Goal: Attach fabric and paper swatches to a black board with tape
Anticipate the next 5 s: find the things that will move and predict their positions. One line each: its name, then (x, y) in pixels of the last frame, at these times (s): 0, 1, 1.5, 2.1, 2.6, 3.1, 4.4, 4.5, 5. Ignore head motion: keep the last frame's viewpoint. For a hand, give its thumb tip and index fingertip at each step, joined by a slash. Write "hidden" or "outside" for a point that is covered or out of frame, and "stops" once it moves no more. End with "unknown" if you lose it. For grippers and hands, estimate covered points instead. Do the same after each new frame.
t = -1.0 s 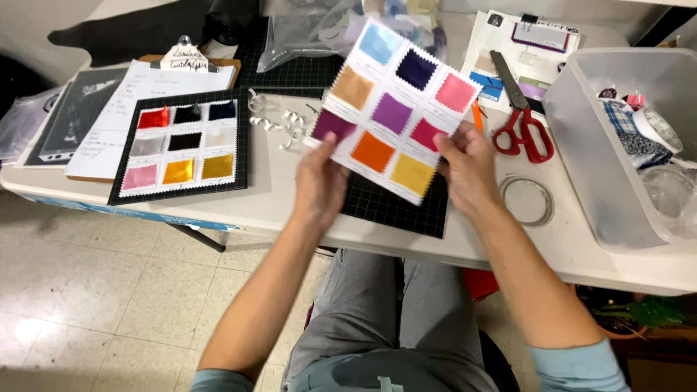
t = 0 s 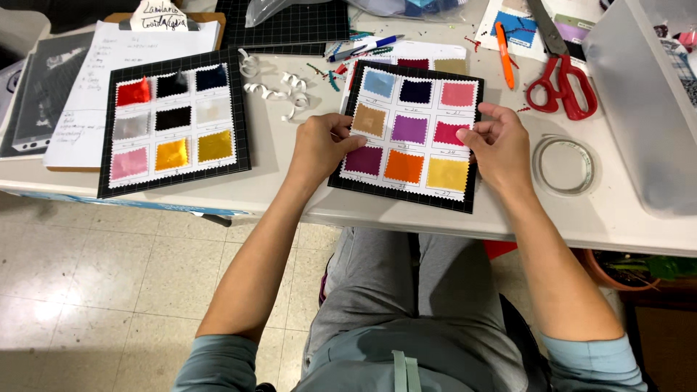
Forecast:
right hand: (460, 131)/(482, 109) (460, 134)/(478, 113) (460, 135)/(479, 113) (460, 136)/(479, 113) (462, 143)/(473, 108) (463, 144)/(469, 118) stops

